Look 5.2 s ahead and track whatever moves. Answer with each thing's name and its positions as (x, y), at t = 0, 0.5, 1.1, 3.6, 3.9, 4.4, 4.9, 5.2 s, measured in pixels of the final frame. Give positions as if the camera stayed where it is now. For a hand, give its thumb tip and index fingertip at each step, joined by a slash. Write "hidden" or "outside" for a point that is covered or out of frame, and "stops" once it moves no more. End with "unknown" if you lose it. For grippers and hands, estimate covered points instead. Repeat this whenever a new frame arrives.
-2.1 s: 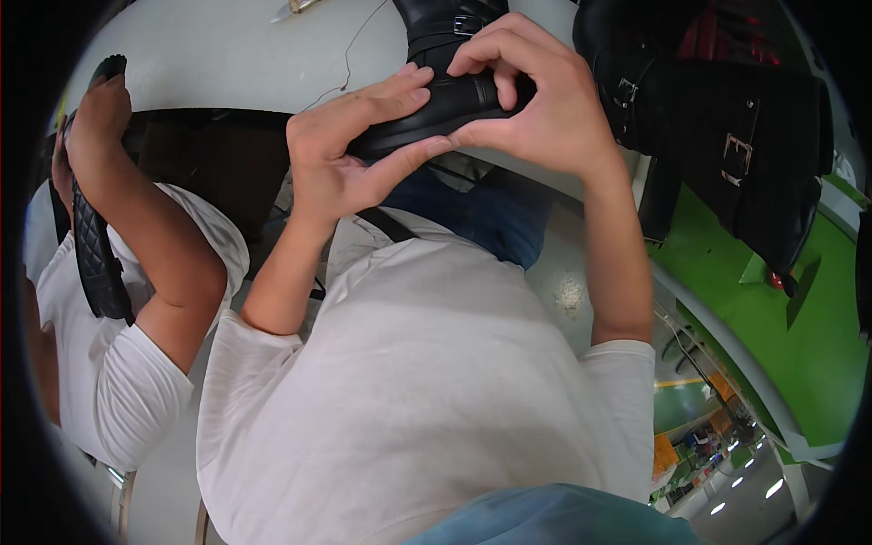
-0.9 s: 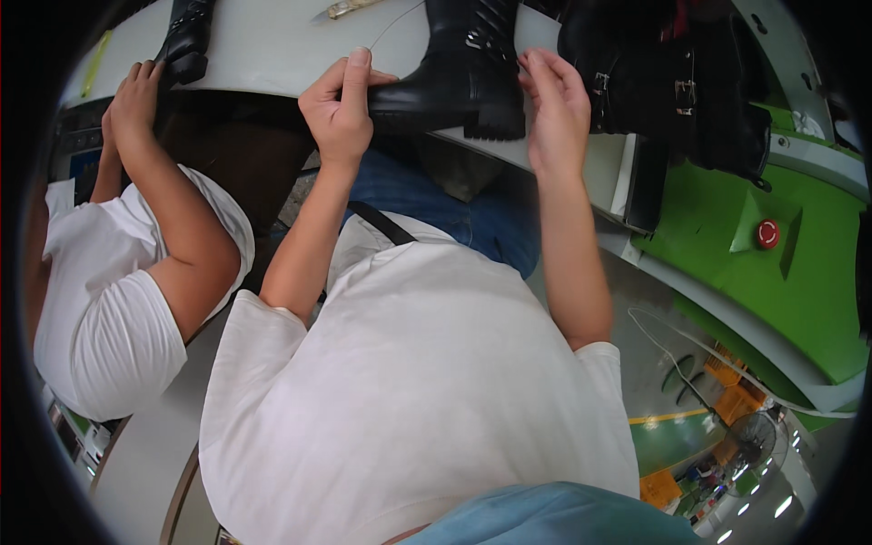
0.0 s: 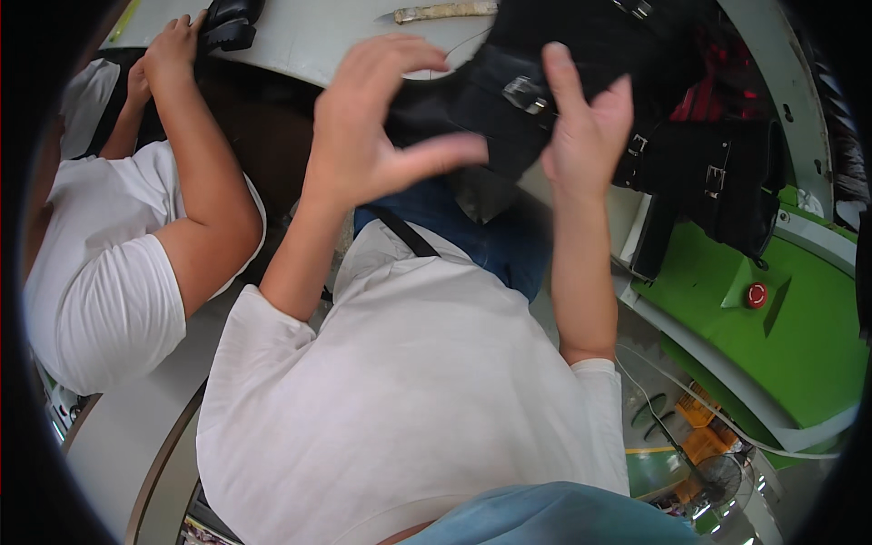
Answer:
black buckled boot with sole: (525, 89) (455, 55) (496, 81) (458, 83) (455, 86) (451, 82) (471, 84) (425, 40)
scraper with tape-wrapped handle: (443, 12) (526, 69) (627, 173) (505, 83) (507, 91) (492, 86) (543, 75) (579, 70)
left hand: (463, 134)/(444, 65) (426, 100)/(430, 16) (444, 116)/(503, 23) (456, 111)/(478, 48) (456, 116)/(485, 39) (455, 109)/(476, 48) (448, 110)/(473, 40) (432, 72)/outside
right hand: (546, 48)/(578, 24) outside (625, 169)/(658, 159) outside/(555, 18) (610, 26)/(565, 37) (568, 2)/(529, 22) outside (644, 21)/(589, 23)

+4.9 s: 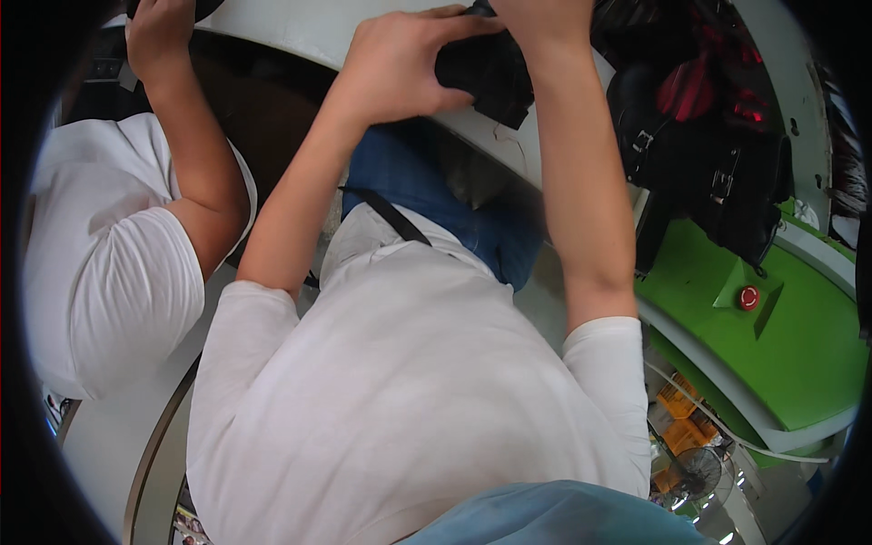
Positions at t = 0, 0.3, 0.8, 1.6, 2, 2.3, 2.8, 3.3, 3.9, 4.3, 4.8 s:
black buckled boot with sole: (488, 65) (447, 17) outside (449, 20) (443, 8) outside (685, 187) (750, 343) (813, 264) hidden hidden
scraper with tape-wrapped handle: (572, 67) (608, 65) hidden hidden hidden hidden (430, 1) stops
left hand: (462, 90)/(495, 22) (451, 49)/outside (292, 9)/outside (288, 45)/(440, 53) (278, 36)/(432, 35) (234, 49)/outside (547, 280)/(622, 175) (669, 162)/(696, 61) (555, 117)/(566, 80) (569, 32)/(563, 19) (574, 38)/(565, 29)

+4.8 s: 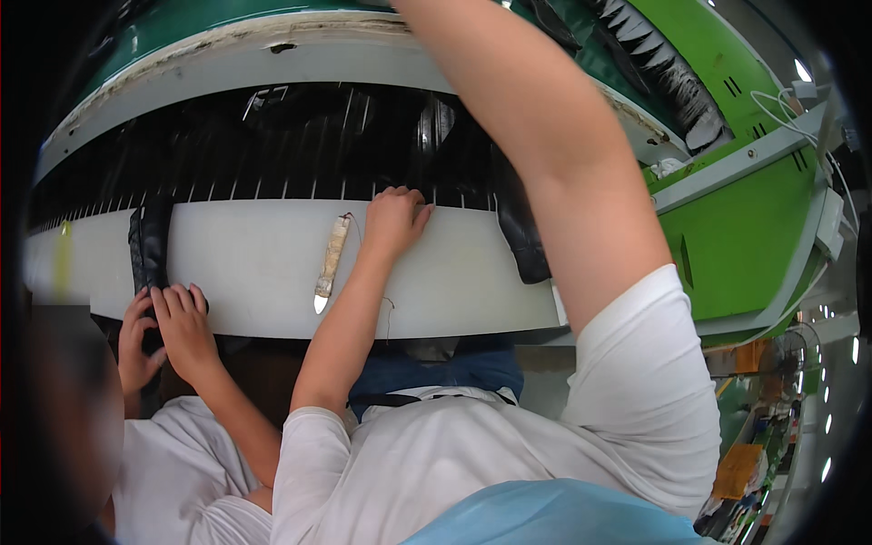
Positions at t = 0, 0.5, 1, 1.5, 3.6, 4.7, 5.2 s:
black buckled boot upper: (522, 232) (522, 232) (564, 238) (542, 246) (535, 311) (572, 308) (581, 312)
left hand: (427, 207)/(418, 204) (422, 205)/(414, 197) (408, 206)/(401, 196) (463, 133)/(463, 124) unknown
right hand: outside (471, 230)/(466, 223) (538, 244)/(553, 234) (521, 283)/(548, 273) (533, 290)/(550, 272) (596, 334)/(612, 312) (594, 332)/(618, 313)

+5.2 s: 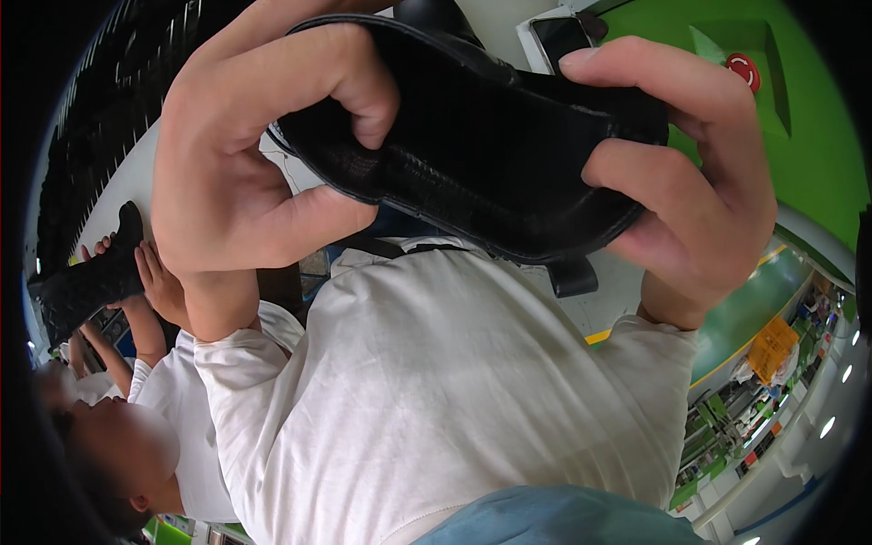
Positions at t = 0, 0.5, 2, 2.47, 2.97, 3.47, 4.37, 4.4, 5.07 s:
black buckled boot upper: (470, 143) (579, 167) (454, 211) (426, 244) (418, 246) (421, 253) (424, 266) (424, 267) (433, 253)
black rubber sole: (270, 135) (270, 135) (317, 85) (287, 106) (286, 76) (288, 78) (297, 87) (296, 88) (249, 118)
left hand: (370, 183)/(364, 138) (459, 240)/(473, 200) (334, 39)/(325, 4) (373, 102)/(330, 27) (365, 102)/(325, 33) (358, 110)/(324, 39) (357, 126)/(328, 67) (357, 127)/(327, 68) (321, 146)/(286, 90)
right hand: (544, 179)/(593, 147) outside (433, 92)/(385, 106) (393, 119)/(358, 121) (389, 119)/(359, 127) (388, 125)/(360, 132) (384, 149)/(367, 144) (384, 150)/(367, 145) (440, 150)/(429, 127)

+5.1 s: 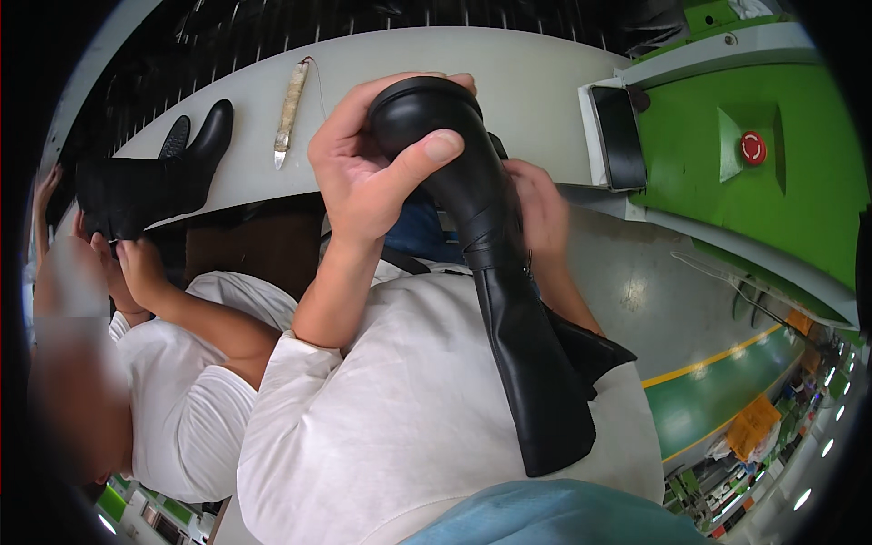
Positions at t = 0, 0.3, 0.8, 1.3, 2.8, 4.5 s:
black buckled boot upper: (501, 266) (511, 256) (512, 258) (518, 245) (501, 195) (565, 117)
black rubber sole: (416, 84) (419, 83) (408, 84) (397, 86) (434, 12) (454, 84)
left hand: (460, 137)/(435, 79) (461, 132)/(434, 73) (439, 124)/(420, 54) (440, 152)/(431, 63) (437, 14)/(463, 4) unknown
right hand: (513, 181)/(504, 159) (461, 220)/(519, 155) (499, 203)/(524, 161) (493, 210)/(518, 160) (452, 179)/(522, 126) (512, 150)/(538, 120)

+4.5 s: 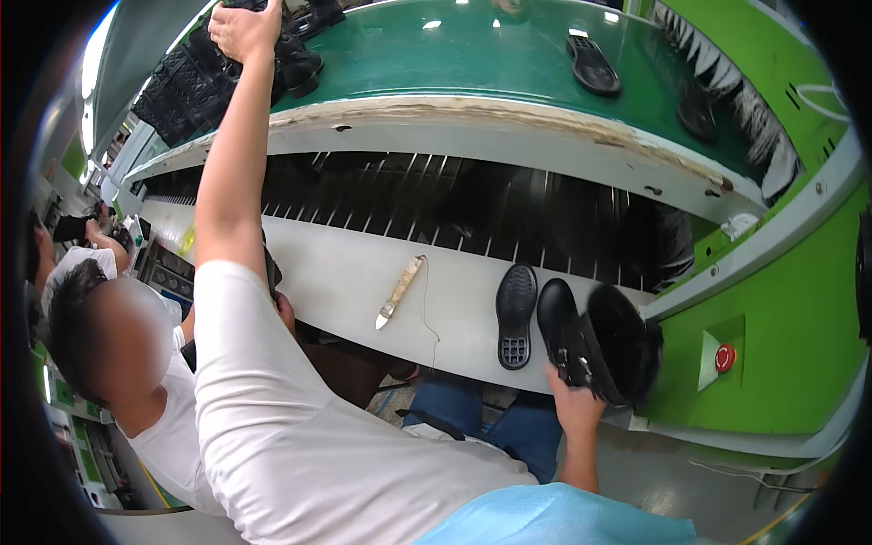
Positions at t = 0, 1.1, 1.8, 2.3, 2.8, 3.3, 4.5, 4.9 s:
black buckled boot with sole: (272, 54) (364, 38) (374, 45) (299, 54) (270, 67) hidden hidden hidden
black buckled boot upper: (593, 347) (482, 374) (482, 374) (482, 374) (482, 374) (596, 400) (520, 423) (519, 426)
left hand: outside/(202, 11) outside outside (296, 17)/(272, 28) (458, 171)/(451, 152) (522, 278)/(517, 255) (547, 334)/(551, 294) (544, 329)/(550, 291)
right hand: (545, 371)/(570, 351) outside (407, 41)/(419, 54) (438, 363)/(437, 356) (568, 407)/(600, 386) (560, 359)/(576, 342) (504, 400)/(557, 374) (504, 400)/(556, 374)

